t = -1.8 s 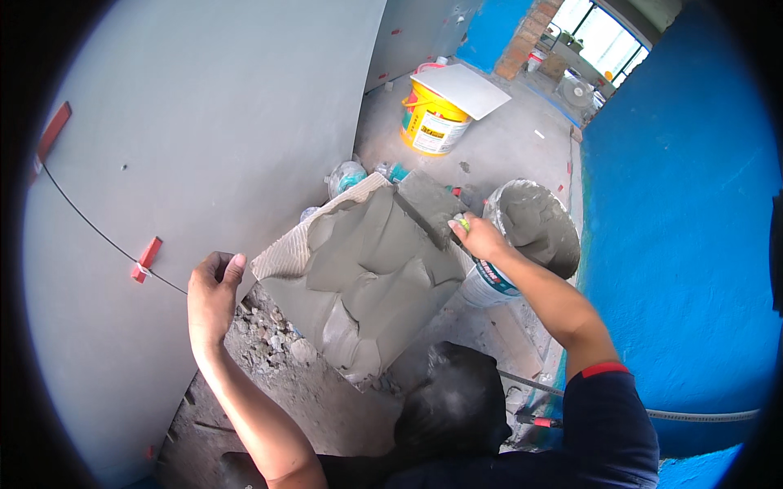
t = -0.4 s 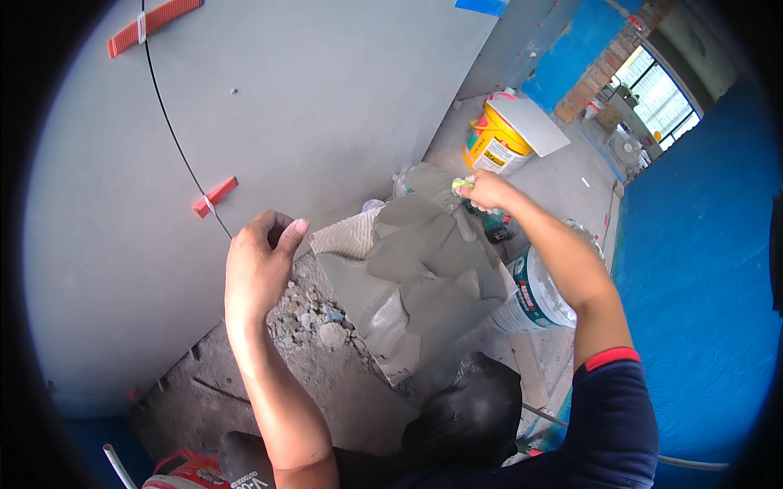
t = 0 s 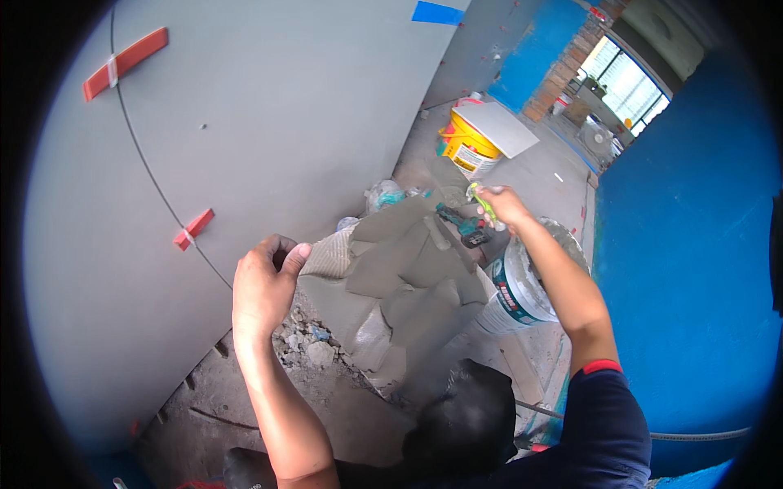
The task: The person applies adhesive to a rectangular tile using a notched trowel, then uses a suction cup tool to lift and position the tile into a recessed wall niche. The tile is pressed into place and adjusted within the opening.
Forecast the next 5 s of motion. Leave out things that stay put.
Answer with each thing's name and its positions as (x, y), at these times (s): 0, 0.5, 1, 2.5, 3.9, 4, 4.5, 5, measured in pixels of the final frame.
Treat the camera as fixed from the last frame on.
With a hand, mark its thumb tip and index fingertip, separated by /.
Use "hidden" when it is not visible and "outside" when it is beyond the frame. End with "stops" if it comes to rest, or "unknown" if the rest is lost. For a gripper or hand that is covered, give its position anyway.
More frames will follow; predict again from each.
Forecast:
trowel with green handle: (458, 188) (460, 229) (583, 233) (564, 265) (484, 324) (485, 336) (514, 309) (456, 229)
left hand: (307, 248)/(293, 257) (331, 246)/(313, 254) (304, 244)/(292, 252) (332, 250)/(312, 256) (363, 249)/(345, 252) (371, 249)/(353, 253) (375, 249)/(357, 251) (361, 253)/(343, 256)
right hand: (476, 191)/(474, 199) (474, 224)/(471, 235) (597, 269)/(599, 267) (591, 291)/(590, 289) (495, 353)/(493, 365) (492, 366)/(491, 376) (538, 318)/(523, 333) (478, 218)/(468, 228)

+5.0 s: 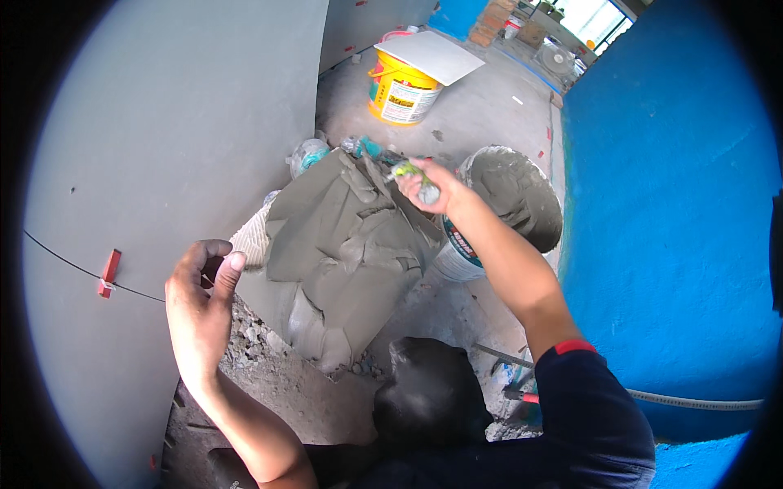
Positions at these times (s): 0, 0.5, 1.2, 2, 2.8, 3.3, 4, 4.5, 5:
trowel with green handle: (385, 177) (382, 180) (424, 249) (428, 297) (447, 256) (387, 360) (425, 259) (295, 260) (283, 210)
left hand: (238, 253)/(228, 258) (235, 256)/(221, 256) (242, 243)/(230, 247) (280, 173)/(245, 165) (163, 268)/(130, 241) (169, 295)/(154, 290) (133, 279)/(113, 259) (136, 287)/(115, 271) (155, 289)/(136, 273)
right hand: (409, 159)/(398, 173) (400, 169)/(407, 190) (438, 291)/(441, 297) (442, 334)/(447, 337) (461, 302)/(462, 300) (434, 373)/(435, 364) (473, 248)/(461, 274) (324, 247)/(329, 283) (288, 198)/(322, 197)

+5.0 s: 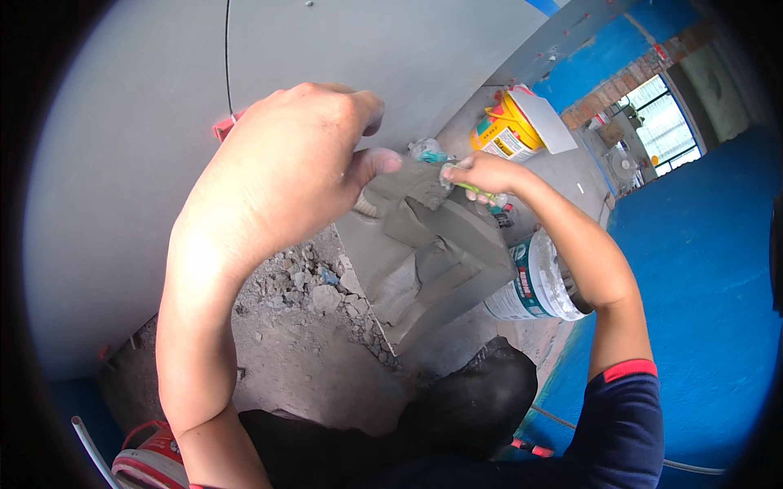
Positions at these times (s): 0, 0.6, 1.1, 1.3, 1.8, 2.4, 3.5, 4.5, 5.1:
trowel with green handle: (426, 182) (600, 194) (561, 261) (558, 261) (566, 269) (552, 213) (453, 198) (487, 246) (506, 214)
left hand: (376, 160)/(353, 130) (345, 164)/(322, 136) (307, 247)/(314, 220) (276, 305)/(279, 282) (348, 334)/(347, 308) (345, 372)/(326, 348) (341, 390)/(320, 366) (340, 390)/(321, 361) (341, 387)/(318, 356)
right hand: (442, 175)/(461, 190) (616, 231)/(614, 228) (567, 273)/(566, 272) (565, 276)/(565, 275) (581, 291)/(580, 287) (585, 257)/(579, 250) (500, 197)/(504, 173) (523, 293)/(524, 276) (539, 208)/(529, 228)

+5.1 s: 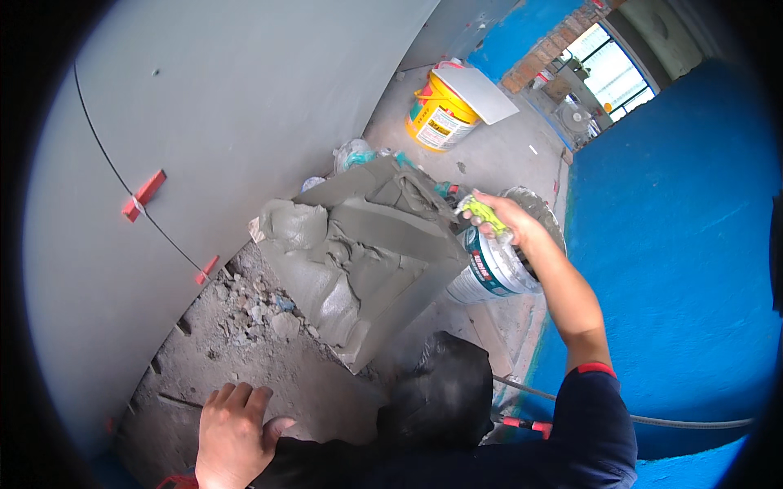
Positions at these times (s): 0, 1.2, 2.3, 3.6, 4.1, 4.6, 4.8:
trowel with green handle: (438, 204) (375, 188) (311, 209) (315, 377) (338, 354) (325, 309) (535, 179)
left hand: (294, 425)/(266, 401) (292, 414)/(267, 387) (305, 435)/(279, 404) (317, 474)/(291, 442) (316, 477)/(291, 445) (317, 475)/(287, 440) (318, 467)/(287, 430)
right hand: (473, 190)/(467, 213) (411, 184)/(427, 206) (333, 180)/(354, 194) (336, 375)/(353, 357) (371, 368)/(375, 342) (394, 308)/(396, 316) (574, 224)/(568, 232)

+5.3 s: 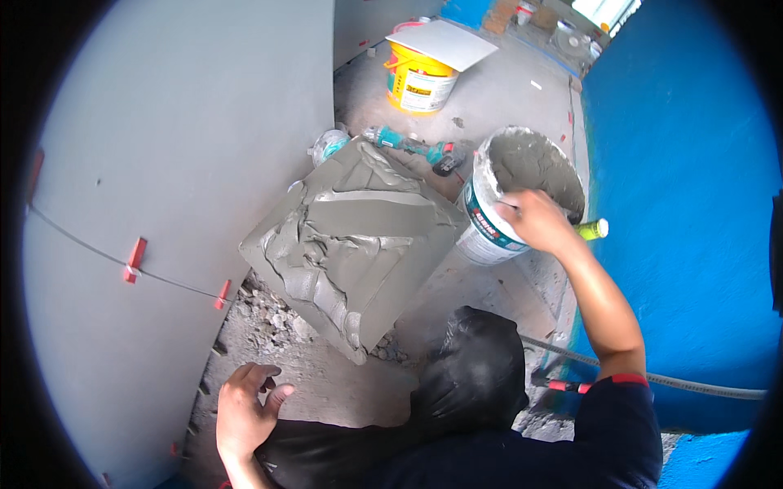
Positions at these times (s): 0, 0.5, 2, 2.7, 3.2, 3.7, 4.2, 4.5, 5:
rectangular tile coated with adhesive: (352, 242) (349, 243) (356, 298) (389, 264) (387, 268) (385, 299) (372, 364) (335, 423) outside
left hand: (292, 388)/(274, 376) (241, 265)/(249, 282) (261, 227)/(263, 259) (345, 155)/(341, 179) (342, 161)/(342, 188) (303, 204)/(312, 237) (210, 364)/(264, 393) (208, 465)/(260, 472) outside
right hand: (503, 210)/(510, 211) (422, 153)/(422, 180) (462, 288)/(438, 317) (482, 300)/(445, 322) (498, 292)/(456, 315) (517, 300)/(489, 324) (511, 259)/(512, 297) (449, 268)/(474, 297) (318, 396)/(428, 355)

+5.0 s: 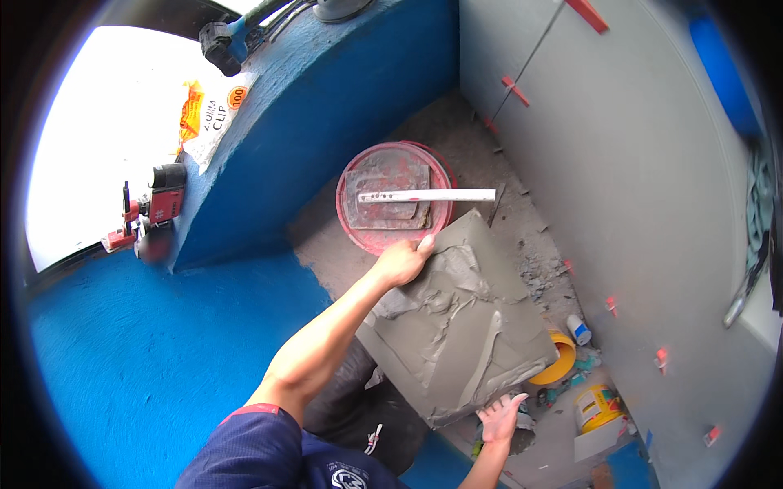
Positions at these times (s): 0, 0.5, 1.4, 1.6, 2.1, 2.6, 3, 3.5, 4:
rectangular tile coated with adhesive: (455, 320) (442, 326) (425, 312) (427, 314) (425, 312) (423, 312) (415, 323) (390, 312) (372, 287)
flat metal float with long white handle: (394, 196) (394, 196) (394, 196) (394, 196) (397, 182) (379, 176) stops
left hand: (433, 239)/(421, 255) (412, 240)/(404, 257) (415, 231)/(410, 239) (406, 233)/(402, 230) (417, 180)/(408, 174) (354, 194)/(349, 186) (319, 332)/(329, 334) (182, 329)/(220, 296) (300, 342)/(276, 314)
right hand: (524, 395)/(502, 394) (502, 398)/(481, 395) (453, 392)/(442, 384) (455, 391)/(441, 382) (454, 390)/(438, 381) (429, 394)/(428, 392) (420, 402)/(417, 392) (379, 358)/(397, 349) (341, 327)/(367, 311)

